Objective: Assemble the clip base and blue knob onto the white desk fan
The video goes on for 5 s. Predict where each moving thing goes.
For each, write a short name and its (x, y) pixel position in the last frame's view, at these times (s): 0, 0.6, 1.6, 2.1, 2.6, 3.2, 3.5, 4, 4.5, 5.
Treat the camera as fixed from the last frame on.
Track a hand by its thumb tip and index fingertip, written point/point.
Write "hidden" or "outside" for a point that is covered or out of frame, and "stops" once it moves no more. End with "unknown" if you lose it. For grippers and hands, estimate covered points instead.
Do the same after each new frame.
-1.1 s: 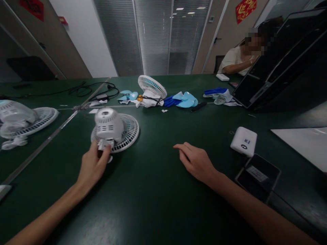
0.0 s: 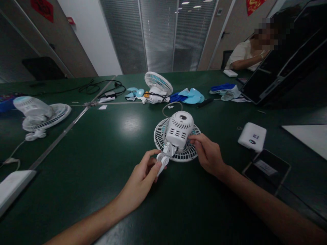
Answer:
white clip base bracket: (161, 163) (166, 155) stops
light blue screw knob: hidden hidden (186, 157) (182, 153) (177, 157) (174, 152) stops
left hand: (160, 162)/(162, 155) (171, 162)/(166, 147) (170, 165)/(166, 149) stops
right hand: (196, 144)/(188, 140) (198, 146)/(188, 138) (185, 156)/(177, 151) (184, 156)/(176, 146) (180, 158)/(173, 151) (187, 159)/(174, 153) (185, 157)/(174, 153) (180, 156)/(175, 150) stops

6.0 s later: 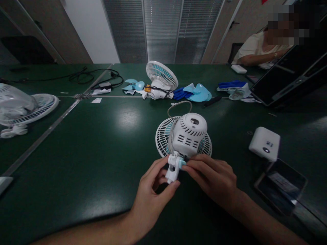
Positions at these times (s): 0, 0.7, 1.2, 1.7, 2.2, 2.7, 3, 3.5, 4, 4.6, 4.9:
white desk fan head: (186, 137) (187, 137) (187, 137) (187, 137) (185, 138) (96, 104) (76, 104) (77, 104) (106, 106) (196, 143) (197, 143)
white clip base bracket: (173, 169) (173, 168) (173, 168) (173, 168) (152, 150) (70, 116) (71, 121) (73, 129) (102, 129) (140, 153) (165, 169)
light blue screw knob: (182, 163) (183, 164) (182, 163) (181, 163) (158, 145) (75, 115) (55, 116) (83, 133) (83, 133) (169, 181) (168, 179)
left hand: (178, 181)/(173, 158) (178, 182)/(173, 158) (178, 182)/(174, 159) (178, 182)/(173, 159) (161, 149)/(165, 143) (80, 117)/(73, 110) (66, 116)/(55, 109) (68, 118)/(56, 119) (106, 120)/(104, 121) (180, 166)/(180, 164) (169, 171)/(171, 157)
right hand: (189, 167)/(188, 166) (192, 169)/(186, 164) (192, 169)/(187, 164) (192, 168)/(185, 163) (203, 166)/(194, 161) (208, 154)/(198, 153) (206, 152)/(196, 152) (203, 154)/(194, 154) (199, 155)/(191, 156) (176, 190)/(176, 176) (176, 187)/(173, 176)

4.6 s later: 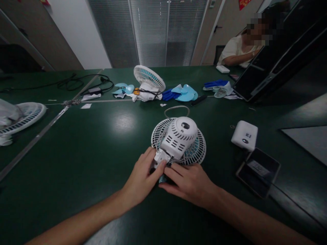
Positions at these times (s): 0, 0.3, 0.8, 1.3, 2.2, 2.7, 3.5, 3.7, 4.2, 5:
white clip base bracket: (129, 154) (153, 167) (153, 167) (152, 158) (159, 158) (162, 163) (166, 163) (164, 160) (169, 166) (168, 165)
light blue screw knob: (162, 180) (162, 178) (180, 158) (172, 160) (172, 167) (177, 165) (180, 160) (180, 165) (186, 166) (175, 160)
left hand: (165, 162)/(166, 160) (156, 168)/(158, 155) (156, 168)/(157, 162) (151, 156)/(152, 149) (162, 165)/(165, 148) (166, 172)/(168, 162) (169, 176)/(166, 154) (166, 172)/(164, 151) (172, 180)/(170, 157) (171, 180)/(168, 155)
right hand: (163, 185)/(164, 172) (164, 183)/(161, 173) (180, 164)/(180, 155) (174, 167)/(171, 156) (178, 168)/(171, 162) (182, 168)/(175, 160) (182, 169)/(180, 159) (181, 171)/(180, 162) (184, 172)/(185, 163) (173, 169)/(178, 158)

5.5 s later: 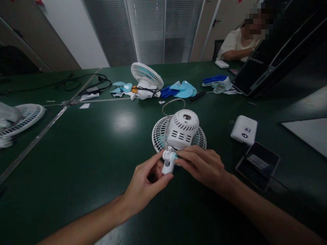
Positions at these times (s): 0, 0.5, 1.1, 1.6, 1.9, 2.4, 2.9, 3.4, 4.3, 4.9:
left hand: (170, 176)/(167, 152) (170, 175)/(167, 152) (167, 171)/(165, 151) (169, 175)/(167, 152) (167, 172)/(165, 150) (167, 171)/(166, 151) (168, 171)/(167, 151) (166, 168)/(165, 151) (169, 174)/(167, 153) (165, 168)/(164, 150)
right hand: (179, 160)/(178, 156) (179, 159)/(180, 159) (180, 163)/(176, 159) (177, 162)/(180, 160) (180, 163)/(175, 156) (182, 162)/(177, 160) (179, 163)/(179, 160) (179, 161)/(180, 159) (176, 165)/(180, 161) (179, 163)/(171, 154)

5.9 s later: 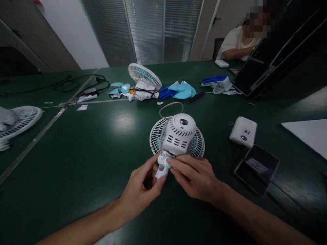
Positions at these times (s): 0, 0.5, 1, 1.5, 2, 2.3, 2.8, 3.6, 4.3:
white clip base bracket: (162, 167) (154, 170) (157, 172) (159, 170) (161, 170) (160, 169) (161, 170) (158, 168) (158, 168)
light blue screw knob: (169, 163) (161, 164) (165, 168) (166, 165) (168, 166) (165, 165) (167, 165) (163, 165) (164, 165)
left hand: (163, 177)/(164, 157) (154, 178)/(157, 160) (157, 179)/(159, 163) (161, 180)/(160, 163) (163, 181)/(161, 165) (162, 180)/(160, 165) (162, 182)/(160, 163) (161, 177)/(158, 155) (161, 177)/(159, 156)
right hand: (175, 171)/(168, 162) (170, 175)/(163, 166) (170, 171)/(166, 165) (179, 172)/(170, 164) (179, 174)/(169, 166) (175, 172)/(170, 167) (176, 175)/(184, 179) (174, 188)/(180, 192) (174, 188)/(181, 192)

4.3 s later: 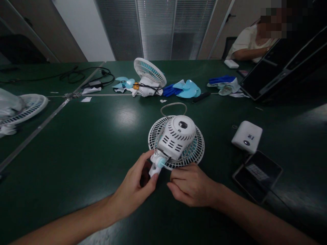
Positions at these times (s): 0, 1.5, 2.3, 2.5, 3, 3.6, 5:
white desk fan head: (176, 139) (140, 123) (74, 103) (75, 104) (74, 104) (74, 104) (112, 105)
white clip base bracket: (156, 165) (108, 124) (52, 120) (56, 120) (66, 121) (78, 133) (100, 135)
light blue screw knob: (161, 163) (112, 121) (53, 115) (59, 114) (68, 115) (89, 121) (89, 121)
left hand: (157, 174)/(158, 153) (114, 125)/(116, 118) (62, 116)/(51, 108) (68, 116)/(58, 108) (73, 118)/(66, 109) (78, 119)/(63, 108) (105, 119)/(104, 123)
right hand: (170, 186)/(176, 191) (174, 166)/(173, 171) (181, 151)/(177, 138) stops

